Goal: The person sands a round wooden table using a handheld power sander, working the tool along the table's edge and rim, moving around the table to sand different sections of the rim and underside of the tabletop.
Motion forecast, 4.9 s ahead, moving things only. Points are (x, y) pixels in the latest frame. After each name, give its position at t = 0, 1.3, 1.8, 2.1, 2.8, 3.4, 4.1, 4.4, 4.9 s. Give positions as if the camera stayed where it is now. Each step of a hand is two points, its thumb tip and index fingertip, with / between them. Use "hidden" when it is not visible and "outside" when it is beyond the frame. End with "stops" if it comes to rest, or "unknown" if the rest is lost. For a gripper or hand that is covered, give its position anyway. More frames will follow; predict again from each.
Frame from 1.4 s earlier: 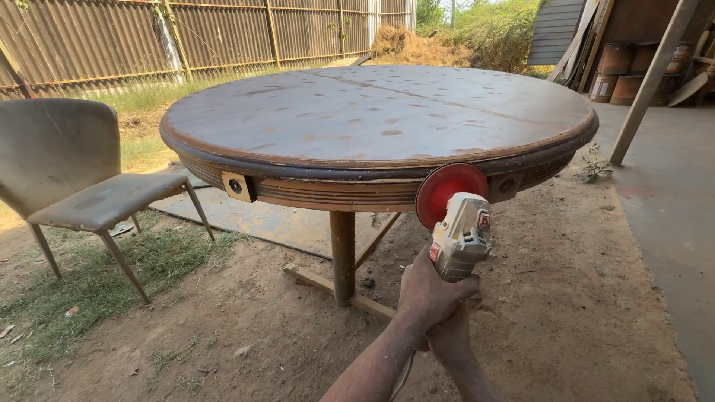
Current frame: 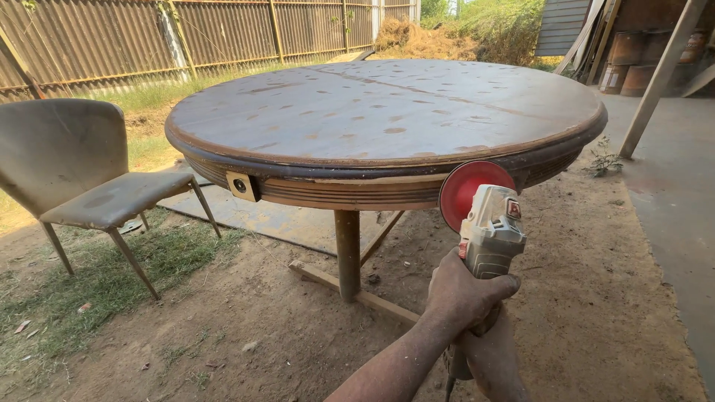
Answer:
power sander with red disc: (488, 229) (258, 218) (408, 235) (359, 235) (251, 258) (280, 311) (238, 275) (242, 269) (254, 276)
left hand: (512, 289)/(484, 267) (278, 253)/(287, 239) (416, 289)/(407, 262) (375, 284)/(370, 265) (278, 292)/(282, 282) (318, 348)/(316, 351) (247, 298)/(250, 309) (252, 295)/(255, 307) (265, 306)/(265, 321)
right hand: (446, 327)/(460, 303) (266, 297)/(299, 248) (374, 315)/(404, 285) (340, 314)/(370, 285) (260, 342)/(292, 286) (260, 381)/(318, 334) (160, 368)/(244, 346) (158, 356)/(241, 341) (174, 365)/(251, 331)

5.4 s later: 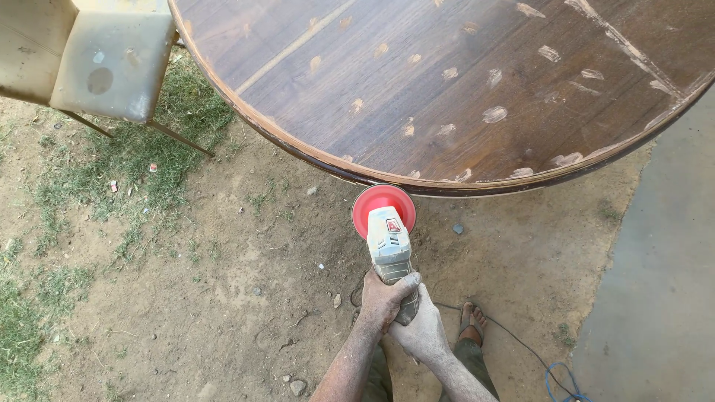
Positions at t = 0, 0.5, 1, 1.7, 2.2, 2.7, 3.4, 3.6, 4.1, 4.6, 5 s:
power sander with red disc: (389, 241) (421, 249) (458, 253) (513, 248) (503, 250) (417, 255) (454, 252) (479, 250) (395, 245) (326, 228) (339, 235)
left hand: (416, 280)/(404, 267) (452, 289)/(434, 275) (492, 295)/(465, 277) (548, 291)/(518, 272) (530, 295)/(503, 273) (442, 294)/(423, 276) (466, 292)/(450, 269) (487, 293)/(469, 267) (400, 287)/(393, 264) (334, 267)/(332, 250) (345, 273)/(343, 254)
right hand: (382, 318)/(402, 280) (416, 328)/(434, 292) (448, 331)/(463, 294) (491, 328)/(501, 293) (469, 321)/(486, 287) (399, 320)/(417, 288) (408, 309)/(433, 277) (418, 301)/(429, 279) (348, 290)/(373, 264) (292, 275)/(314, 254) (300, 278)/(324, 253)

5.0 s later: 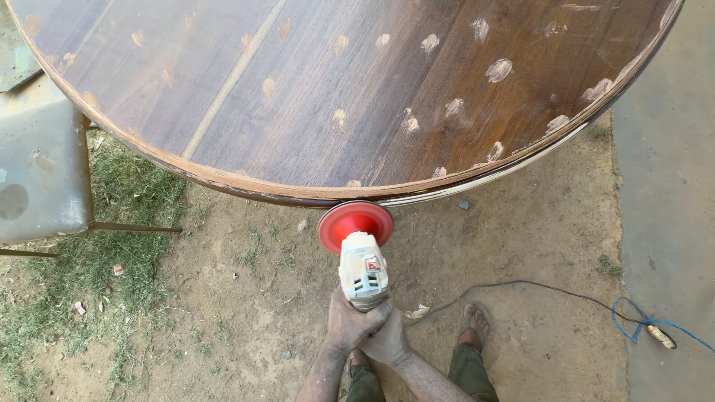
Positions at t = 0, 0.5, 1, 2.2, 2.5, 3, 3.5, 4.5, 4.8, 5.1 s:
power sander with red disc: (362, 264) (424, 257) (325, 267) (331, 260) (350, 260) (407, 256) (440, 249) (293, 253) (340, 258) (384, 257)
left hand: (389, 304)/(375, 281) (437, 299)/(418, 267) (352, 308)/(342, 292) (361, 308)/(349, 294) (380, 309)/(367, 298) (438, 309)/(416, 289) (474, 307)/(447, 281) (330, 292)/(319, 282) (373, 304)/(358, 293) (417, 307)/(398, 291)
right hand: (340, 329)/(353, 289) (407, 290)/(392, 265) (312, 338)/(331, 300) (322, 364)/(354, 315) (340, 370)/(375, 315) (391, 362)/(419, 313) (413, 348)/(441, 304) (298, 360)/(330, 304) (337, 368)/(368, 311) (375, 370)/(407, 312)

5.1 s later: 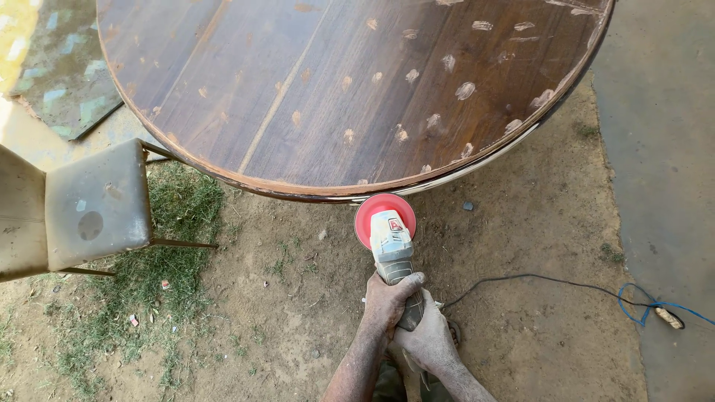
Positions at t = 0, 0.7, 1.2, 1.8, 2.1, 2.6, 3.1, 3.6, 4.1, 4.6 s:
power sander with red disc: (391, 242) (452, 227) (402, 239) (340, 242) (330, 245) (382, 244) (427, 237) (349, 249) (362, 249) (436, 232)
left hand: (420, 278)/(405, 270) (482, 266)/(461, 254) (433, 277)/(416, 267) (369, 272)/(360, 269) (360, 274)/(349, 269) (410, 280)/(393, 267) (448, 278)/(428, 259) (379, 279)/(364, 268) (392, 279)/(379, 267) (466, 267)/(445, 251)
right hand: (389, 332)/(415, 289) (439, 312)/(458, 277) (397, 330)/(422, 289) (344, 329)/(369, 285) (338, 328)/(359, 286) (375, 322)/(396, 283) (407, 314)/(424, 282) (352, 318)/(371, 281) (366, 316)/(382, 279) (427, 304)/(438, 269)

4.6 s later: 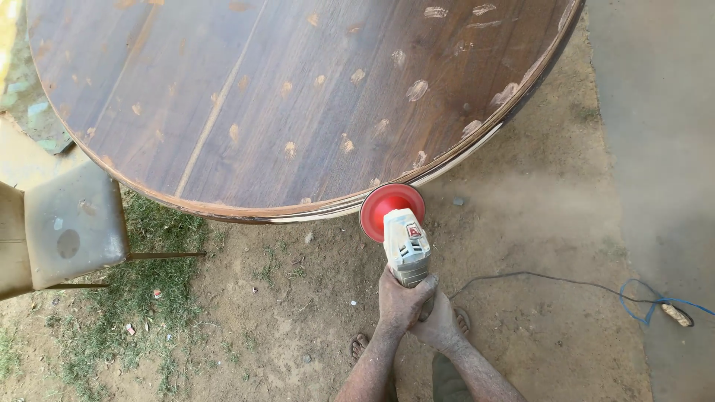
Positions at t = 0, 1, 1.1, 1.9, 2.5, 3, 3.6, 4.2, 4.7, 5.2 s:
power sander with red disc: (404, 240) (373, 256) (377, 253) (467, 208) (345, 255) (269, 257) (334, 248) (293, 251) (404, 244) (348, 292)
left hand: (433, 279)/(414, 261) (409, 287)/(389, 277) (413, 288)/(391, 276) (491, 251)/(462, 232) (369, 293)/(356, 278) (299, 289)/(298, 276) (345, 291)/(337, 272) (316, 288)/(313, 276) (413, 293)/(402, 268) (353, 339)/(353, 309)
right hand: (397, 318)/(410, 278) (381, 332)/(397, 293) (384, 332)/(400, 294) (434, 284)/(451, 248) (339, 328)/(358, 291) (280, 325)/(303, 282) (321, 324)/(346, 287) (297, 325)/(322, 284) (379, 321)/(405, 285) (336, 345)/(365, 313)

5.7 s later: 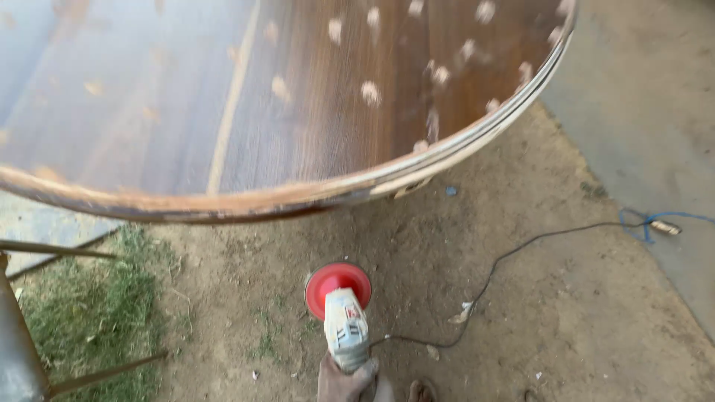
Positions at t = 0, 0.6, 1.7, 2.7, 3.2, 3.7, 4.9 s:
power sander with red disc: (345, 320) (332, 261) (353, 197) (342, 179) (332, 182) (285, 194) (260, 189)
left hand: (376, 360)/(361, 343) (357, 306)/(344, 283) (379, 251)/(355, 220) (363, 234)/(336, 205) (356, 234)/(334, 206) (320, 239)/(302, 218) (292, 239)/(282, 219)
right hand: (365, 379)/(390, 335) (323, 307)/(342, 270) (325, 268)/(350, 223) (311, 252)/(327, 212) (303, 250)/(318, 216) (276, 262)/(289, 226) (261, 250)/(278, 216)

